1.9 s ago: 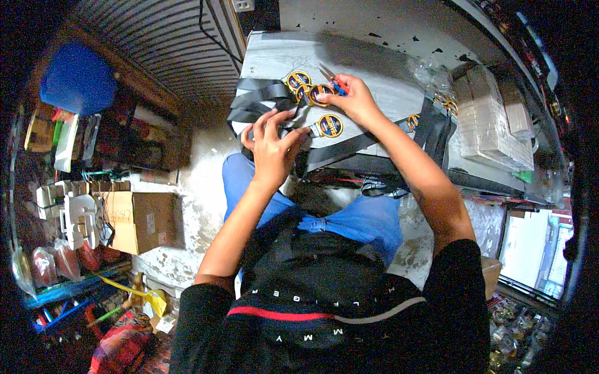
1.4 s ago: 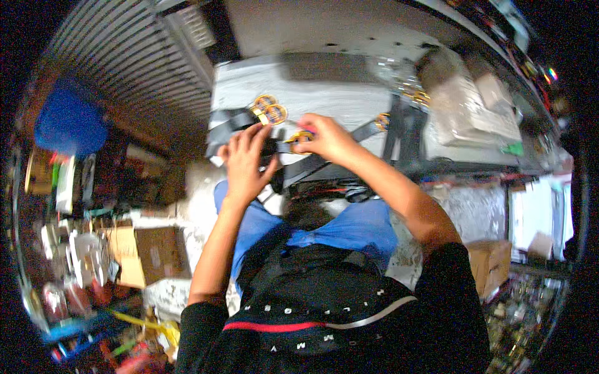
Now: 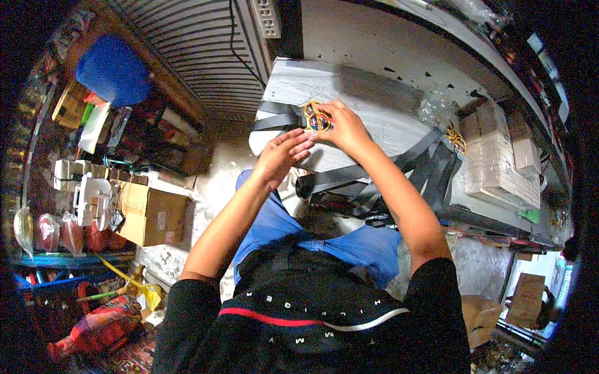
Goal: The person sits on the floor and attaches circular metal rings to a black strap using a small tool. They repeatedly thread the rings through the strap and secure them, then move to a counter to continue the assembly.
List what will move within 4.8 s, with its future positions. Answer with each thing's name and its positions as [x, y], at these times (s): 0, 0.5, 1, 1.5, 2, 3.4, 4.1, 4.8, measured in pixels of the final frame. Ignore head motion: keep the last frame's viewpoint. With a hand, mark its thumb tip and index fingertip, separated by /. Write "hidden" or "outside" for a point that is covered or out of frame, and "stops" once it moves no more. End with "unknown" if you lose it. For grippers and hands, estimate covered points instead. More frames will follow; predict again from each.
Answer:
red and blue thread snips: [324, 115] [342, 134] [341, 138] [339, 163] [340, 158] [346, 120] [396, 123] [387, 157]
gold medal with black patterned lanyard: [318, 122] [318, 151] [314, 157] [321, 156] [321, 160] [285, 128] [299, 116] [352, 169]
left hand: [300, 136]/[304, 130] [313, 123]/[313, 129] [308, 129]/[306, 134] [313, 131]/[308, 132] [315, 133]/[309, 135] [286, 106]/[284, 101] [302, 92]/[298, 97] [336, 157]/[342, 144]
right hand: [314, 135]/[321, 112] [322, 146]/[325, 139] [332, 145]/[329, 147] [343, 156]/[327, 166] [345, 154]/[329, 166] [329, 117]/[335, 119] [377, 113]/[384, 121] [352, 157]/[358, 153]

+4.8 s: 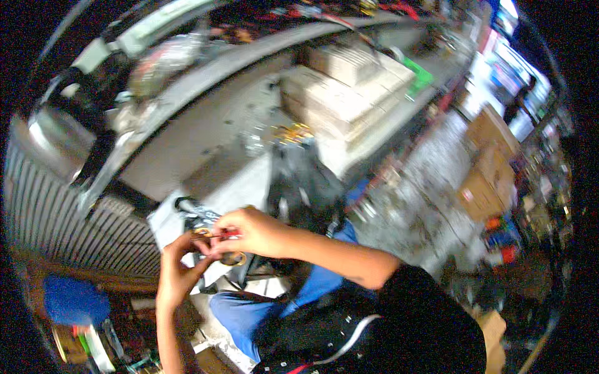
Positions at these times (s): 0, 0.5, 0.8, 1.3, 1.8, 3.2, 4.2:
red and blue thread snips: [227, 235] [221, 209] [219, 199] [217, 254] [226, 265] [233, 187] [233, 187]
gold medal with black patterned lanyard: [229, 256] [196, 271] [206, 278] [209, 293] [216, 301] [159, 304] [507, 136]
left hand: [212, 261]/[205, 251] [214, 277]/[223, 255] [205, 286]/[199, 247] [207, 299]/[202, 251] [218, 317]/[214, 261] [173, 319]/[144, 289] [209, 248]/[205, 235]
right hand: [217, 253]/[220, 245] [218, 223]/[217, 221] [222, 217]/[216, 206] [224, 268]/[207, 248] [234, 281]/[208, 255] [216, 251]/[209, 240] [495, 128]/[485, 106]

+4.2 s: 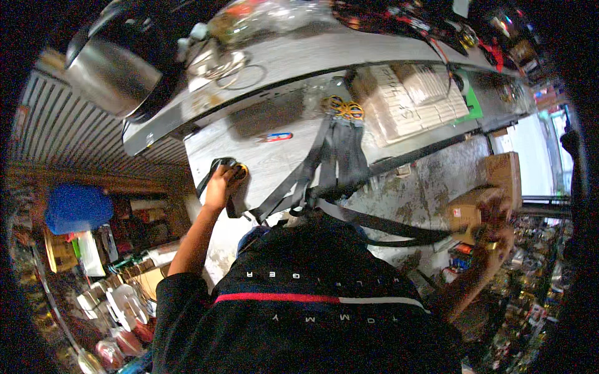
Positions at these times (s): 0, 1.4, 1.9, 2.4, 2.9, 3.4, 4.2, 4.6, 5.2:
gold medal with black patterned lanyard: [485, 237] [319, 181] [364, 175] [345, 185] [293, 215] [317, 233] [523, 180] [478, 146] hidden
gold medal with black patterned lanyard: [239, 172] [248, 217] [246, 211] [250, 214] [264, 222] [286, 239] [375, 228] [386, 234] [355, 193]
left hand: [237, 183]/[236, 170] [251, 215]/[239, 217] [245, 211]/[238, 216] [252, 215]/[244, 215] [270, 219]/[255, 221] [285, 239]/[277, 232] [371, 217]/[372, 220] [377, 208]/[386, 221] [362, 193]/[366, 183]
right hand: [482, 228]/[488, 210] [326, 175]/[320, 173] [368, 165]/[361, 163] [344, 174]/[336, 175] [289, 226]/[284, 215] [314, 248]/[313, 235] [511, 192]/[512, 185] [477, 141]/[471, 136] [358, 153]/[355, 137]

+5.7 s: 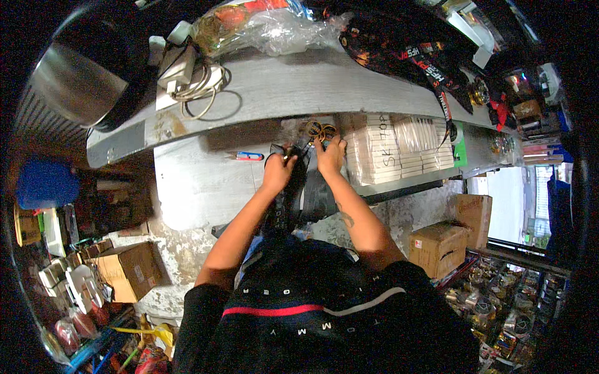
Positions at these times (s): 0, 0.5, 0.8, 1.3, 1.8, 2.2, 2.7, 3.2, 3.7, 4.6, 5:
bunch of gold medals with black lanyards: [316, 150] [309, 168] [301, 168] [289, 173] [305, 186] [324, 210] [369, 237] [420, 262] [459, 241] [507, 198] [513, 187]
gold medal with black patterned lanyard: [285, 155] [295, 170] [293, 173] [283, 178] [284, 195] [246, 190] [252, 196] [312, 203] [463, 213] [510, 182] [518, 173]
left hand: [293, 159]/[288, 151] [301, 176]/[299, 169] [296, 180]/[291, 183] [288, 183]/[288, 165] [288, 196]/[293, 179] [263, 189]/[259, 174] [259, 200]/[247, 190] [320, 196]/[315, 198] [466, 214]/[462, 219] [511, 184]/[508, 187] [519, 178]/[517, 178]
right hand: [316, 140]/[339, 133] [306, 157]/[326, 147] [295, 155]/[316, 143] [285, 161]/[297, 140] [310, 177]/[313, 161] [340, 208]/[339, 189] [384, 242]/[379, 231] [434, 267]/[435, 255] [466, 245]/[473, 236] [515, 202]/[512, 197] [520, 190]/[517, 188]

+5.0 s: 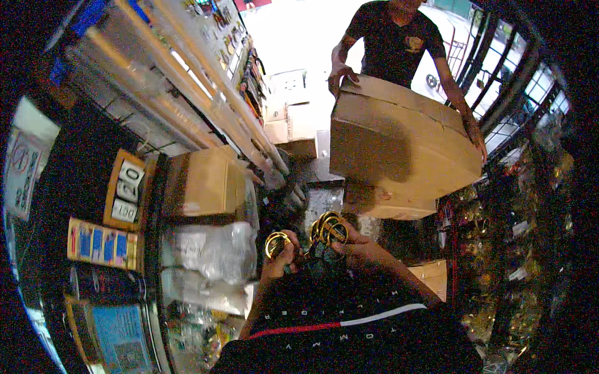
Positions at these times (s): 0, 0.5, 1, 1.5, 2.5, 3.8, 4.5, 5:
bunch of gold medals with black lanyards: [327, 243] [286, 185] [297, 159] [292, 180] outside [355, 343] [333, 146] [305, 81]
gold medal with black patterned lanyard: [278, 245] [264, 207] [281, 175] [275, 218] outside [293, 356] [266, 177] [245, 126]
left hand: [294, 247]/[296, 244] [272, 205]/[273, 204] [289, 166]/[285, 171] [279, 206]/[286, 203] outside [302, 353]/[309, 346] [275, 175]/[285, 180] [254, 117]/[256, 126]
right hand: [336, 249]/[331, 227] [296, 185]/[290, 174] [305, 151]/[291, 155] [295, 177]/[281, 176] [177, 368]/[177, 373] [367, 347]/[360, 312] [346, 130]/[338, 125] [312, 68]/[307, 72]

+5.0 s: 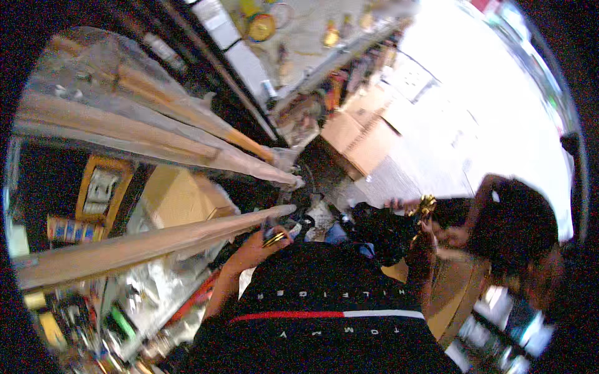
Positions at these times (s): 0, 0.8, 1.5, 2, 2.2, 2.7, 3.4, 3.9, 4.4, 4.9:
bunch of gold medals with black lanyards: [398, 224] [474, 182] [490, 174] [487, 166] [478, 132] [449, 58] [381, 15] [311, 0] [229, 23] [203, 46]
gold medal with black patterned lanyard: [275, 237] [393, 117] [467, 144] [480, 151] [464, 113] [426, 60] [375, 36] [345, 28] [335, 24] [294, 26]
left hand: [290, 243]/[289, 241] [403, 121]/[396, 132] [473, 147]/[468, 155] [483, 154]/[477, 159] [468, 116]/[465, 122] [427, 55]/[429, 63] [375, 34]/[375, 35] [345, 24]/[340, 29] [331, 19]/[325, 26] [289, 21]/[284, 29]
right hand: [421, 224]/[414, 213] [489, 183]/[479, 171] [499, 183]/[495, 178] [493, 172]/[491, 168] [484, 134]/[483, 131] [454, 54]/[449, 51] [379, 11]/[377, 12] outside outside [182, 33]/[180, 35]

